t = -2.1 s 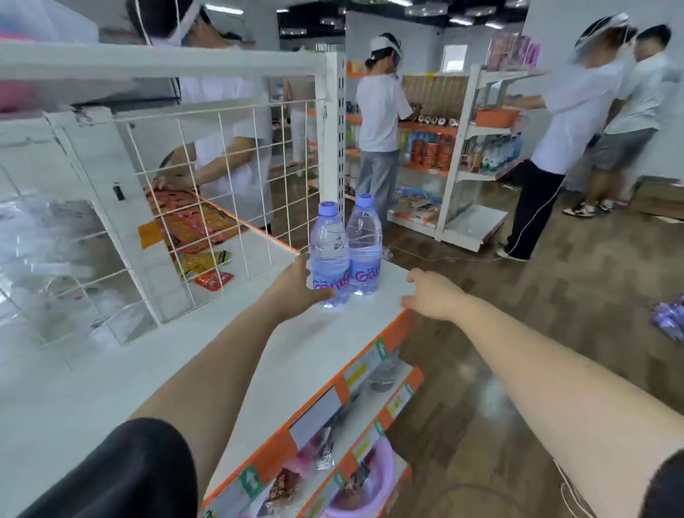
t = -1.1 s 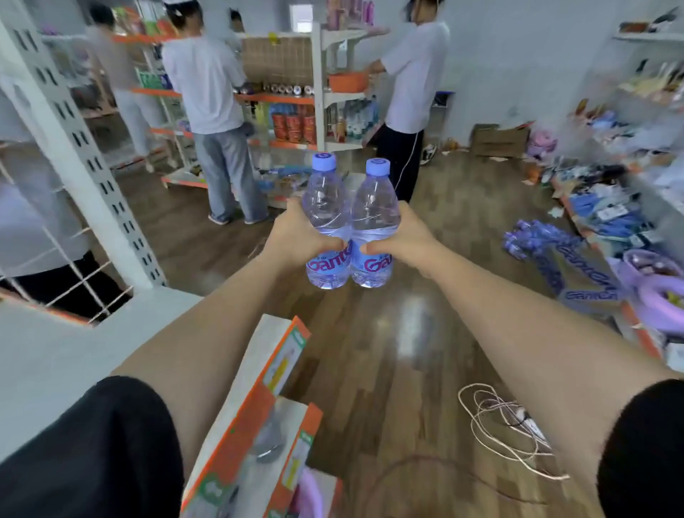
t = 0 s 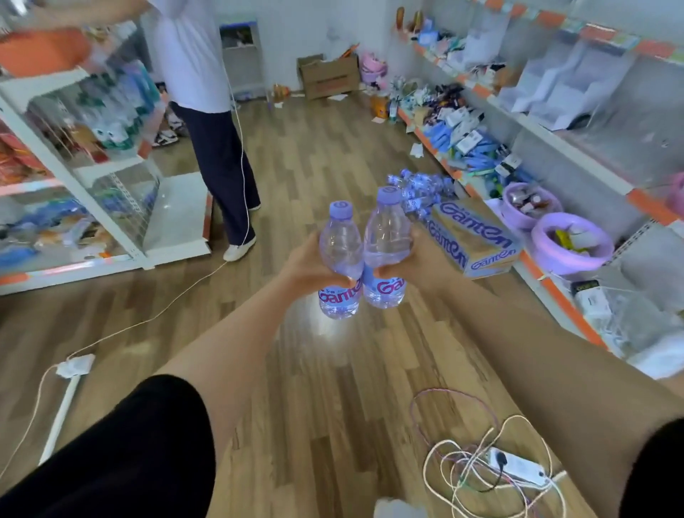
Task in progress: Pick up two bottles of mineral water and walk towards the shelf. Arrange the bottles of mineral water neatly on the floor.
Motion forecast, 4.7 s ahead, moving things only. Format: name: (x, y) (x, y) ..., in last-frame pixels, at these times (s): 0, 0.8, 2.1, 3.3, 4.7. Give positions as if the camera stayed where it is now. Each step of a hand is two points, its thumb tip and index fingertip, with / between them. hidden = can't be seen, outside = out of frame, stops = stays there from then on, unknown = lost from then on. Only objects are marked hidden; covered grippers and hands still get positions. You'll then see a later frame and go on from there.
Ganten water bottle: (340, 260) (369, 133) (423, 157) (427, 219) (428, 216)
Ganten water bottle: (387, 248) (391, 130) (429, 160) (432, 228) hidden
left hand: (357, 281)/(346, 240) (373, 146)/(371, 136) (417, 163)/(427, 162) (422, 227)/(427, 220) (441, 194)/(449, 193)
right hand: (379, 268)/(374, 242) (384, 142)/(394, 137) (421, 164)/(434, 169) (424, 232)/(437, 232) (443, 201)/(445, 205)

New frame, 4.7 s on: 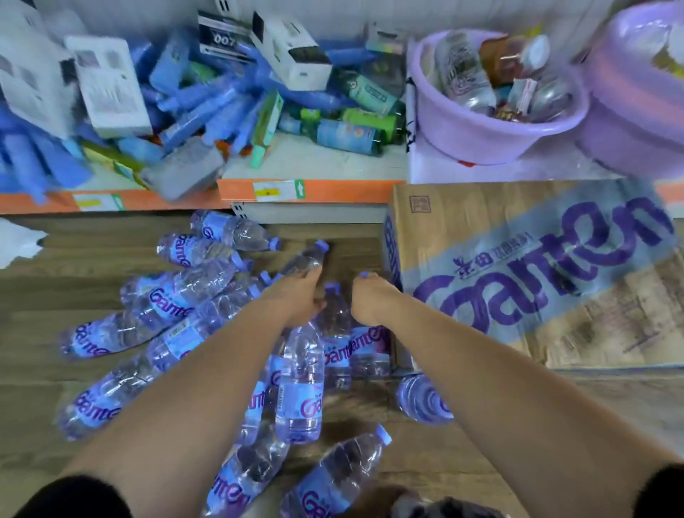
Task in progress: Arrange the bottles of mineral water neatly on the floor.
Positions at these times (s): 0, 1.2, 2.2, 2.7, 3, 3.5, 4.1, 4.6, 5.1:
Ganten water bottle: (299, 267) (321, 238) (320, 231) (318, 233) (314, 241) stops
Ganten water bottle: (370, 336) (368, 307) (362, 233) (362, 235) (363, 213) stops
Ganten water bottle: hidden (286, 336) (286, 336) (286, 336) (286, 336) (289, 359) (283, 354) (297, 326) (314, 288)
Ganten water bottle: (335, 336) (335, 336) (335, 336) (335, 336) (335, 336) (357, 337) (354, 344) (350, 337) (350, 294)
left hand: (326, 296)/(321, 260) (336, 214)/(332, 199) (329, 208)/(326, 185) (332, 210)/(329, 189) (314, 251)/(303, 239) (326, 310)/(315, 296) (323, 295)/(321, 287) (314, 258)/(324, 250) (329, 235)/(331, 219)
right hand: (360, 300)/(361, 293) (353, 254)/(366, 263) (364, 207)/(364, 195) (367, 208)/(369, 199) (352, 211)/(347, 189) (340, 288)/(341, 279) (338, 292)/(341, 288) (345, 291)/(350, 283) (351, 245)/(358, 238)

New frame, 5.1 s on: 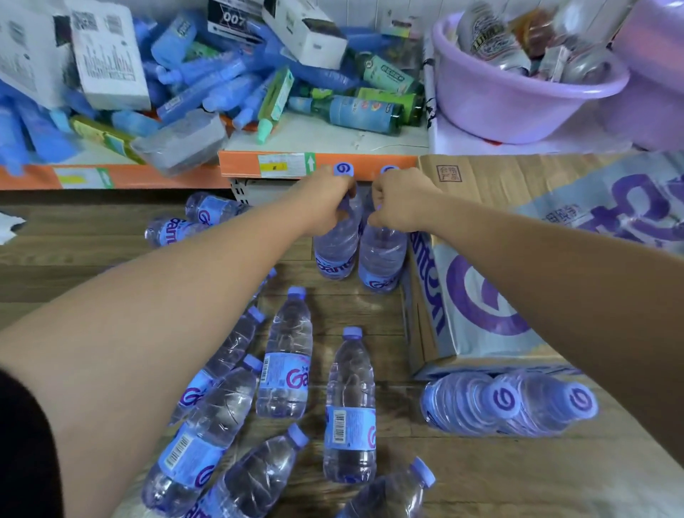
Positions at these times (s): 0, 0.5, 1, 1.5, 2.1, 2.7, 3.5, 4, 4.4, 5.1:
Ganten water bottle: (382, 251) (377, 249) (383, 249) (387, 226) stops
Ganten water bottle: (286, 355) (286, 355) (286, 355) (286, 355) (283, 357) (275, 345) (325, 307) (335, 298) (339, 297) (333, 280)
Ganten water bottle: (351, 406) (351, 406) (351, 406) (351, 406) (351, 406) (341, 412) (379, 309) (385, 299) (385, 302) (379, 281)
left hand: (345, 207)/(347, 190) (342, 217)/(335, 198) (352, 221)/(344, 201) (308, 252)/(291, 262) (319, 296)/(294, 301) (320, 295)/(323, 286) (330, 268)/(332, 257) (337, 264)/(341, 255) (347, 267)/(350, 251) (318, 222)/(315, 191)
right hand: (371, 216)/(379, 209) (361, 220)/(386, 209) (376, 215)/(389, 205) (366, 197)/(365, 198) (343, 297)/(346, 292) (335, 344)/(345, 345) (374, 262)/(385, 261) (384, 250)/(389, 242) (399, 273)/(402, 266) (341, 218)/(346, 196)

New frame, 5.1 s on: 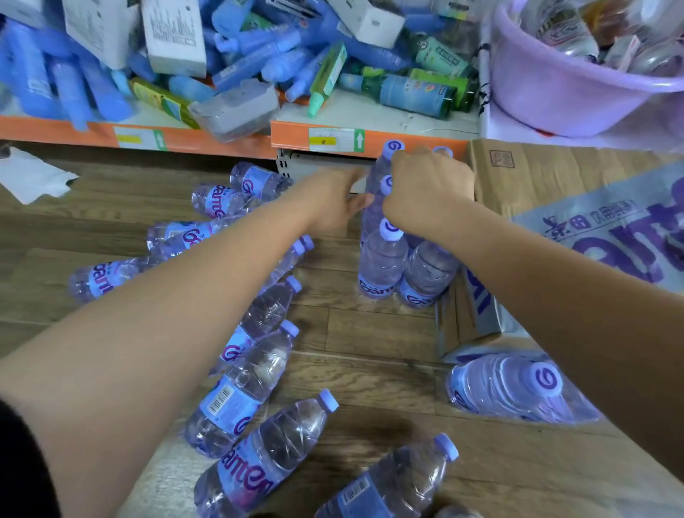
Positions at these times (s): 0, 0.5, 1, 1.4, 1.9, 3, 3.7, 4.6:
Ganten water bottle: (226, 237) (226, 237) (230, 230) (196, 240) (240, 227) (380, 307) (379, 301) (379, 301)
Ganten water bottle: (238, 275) (238, 275) (235, 274) (222, 275) (320, 294) (431, 316) (434, 311) (434, 311)
Ganten water bottle: (256, 323) (256, 323) (256, 323) (256, 323) (256, 323) (256, 323) (256, 323) (280, 331)
left hand: (370, 194)/(367, 165) (273, 221)/(266, 185) (279, 229)/(279, 221) (248, 223)/(243, 214) (290, 198)/(298, 177) (392, 294)/(401, 262) (347, 257)/(334, 268) (299, 297)/(301, 289)
right hand: (396, 191)/(402, 170) (291, 240)/(293, 204) (275, 243)/(275, 245) (259, 226)/(251, 228) (318, 236)/(330, 238) (427, 294)/(439, 290) (364, 241)/(378, 248) (296, 332)/(309, 337)

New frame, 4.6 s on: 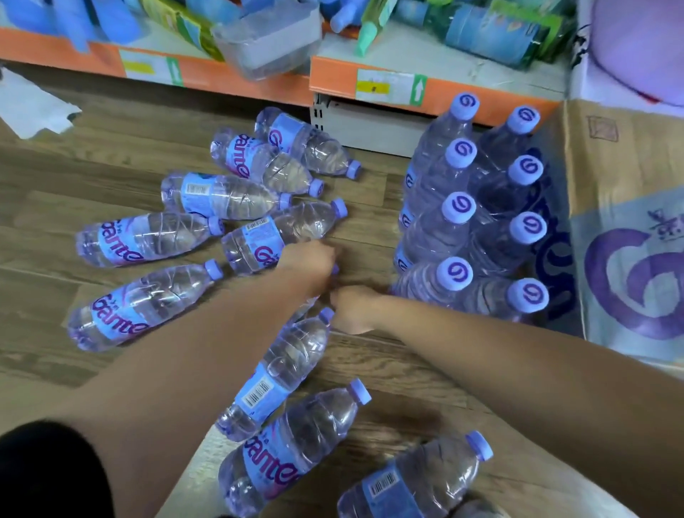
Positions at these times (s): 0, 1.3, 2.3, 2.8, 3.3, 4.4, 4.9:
Ganten water bottle: (305, 304) (326, 242) (378, 192) (395, 179) (388, 158) stops
Ganten water bottle: (275, 376) (381, 217) (400, 138) (407, 122) (396, 113) (388, 115) (388, 115)
Ganten water bottle: (144, 238) (144, 238) (144, 238) (144, 238) (144, 238) (144, 238) (135, 251)
left hand: (330, 272)/(331, 262) (339, 214)/(339, 193) (386, 164)/(393, 142) (396, 158)/(412, 137) (399, 161)/(387, 116) (205, 246)/(229, 218) (203, 253)/(210, 235)
right hand: (326, 311)/(338, 316) (376, 173)/(386, 164) (391, 105)/(413, 96) (415, 95)/(418, 97) (381, 78)/(405, 86) (329, 223)/(324, 200) (337, 227)/(322, 198)

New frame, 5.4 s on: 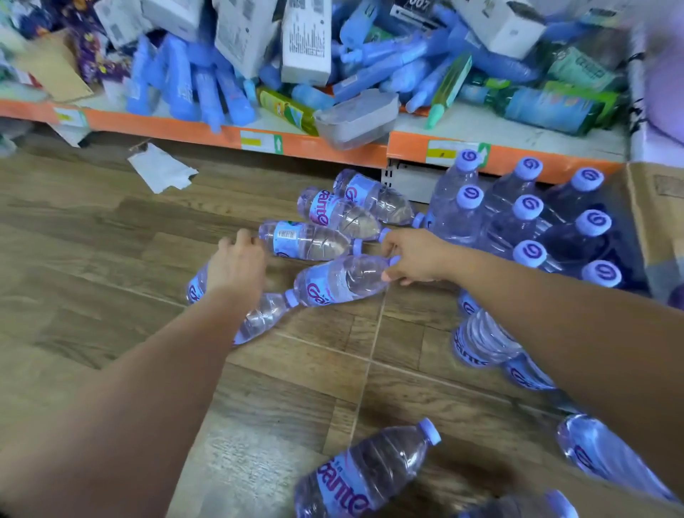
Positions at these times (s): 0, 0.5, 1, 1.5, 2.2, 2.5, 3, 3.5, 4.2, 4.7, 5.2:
Ganten water bottle: (208, 280) (316, 227) (409, 303) (437, 314) (453, 329) (452, 320) (439, 316) stops
Ganten water bottle: (342, 280) (402, 289) (442, 276) (447, 272) (454, 242) (451, 251) stops
Ganten water bottle: (254, 318) (254, 318) (254, 318) (254, 318) (254, 318) (254, 318) (254, 318) (254, 318) (227, 357) (279, 342) (407, 408)
Ganten water bottle: (363, 472) (363, 472) (363, 472) (363, 472) (363, 472) (363, 472) (363, 472) (363, 472) (360, 473) (378, 453) (481, 434)
left hand: (246, 266)/(250, 243) (321, 168)/(304, 150) (424, 259)/(403, 238) (451, 288)/(442, 261) (475, 310)/(470, 279) (472, 303)/(453, 285) (354, 259)/(351, 243) (319, 308)/(328, 274) (289, 330)/(287, 317) (330, 309)/(322, 295) (443, 369)/(436, 339)
right hand: (383, 279)/(382, 260) (414, 267)/(418, 264) (457, 255)/(457, 241) (456, 247)/(456, 231) (465, 253)/(452, 240) (456, 217)/(456, 225) (364, 244)/(376, 225) (363, 350)/(377, 336) (396, 421)/(400, 432) (412, 400)/(410, 400) (512, 399)/(505, 391)

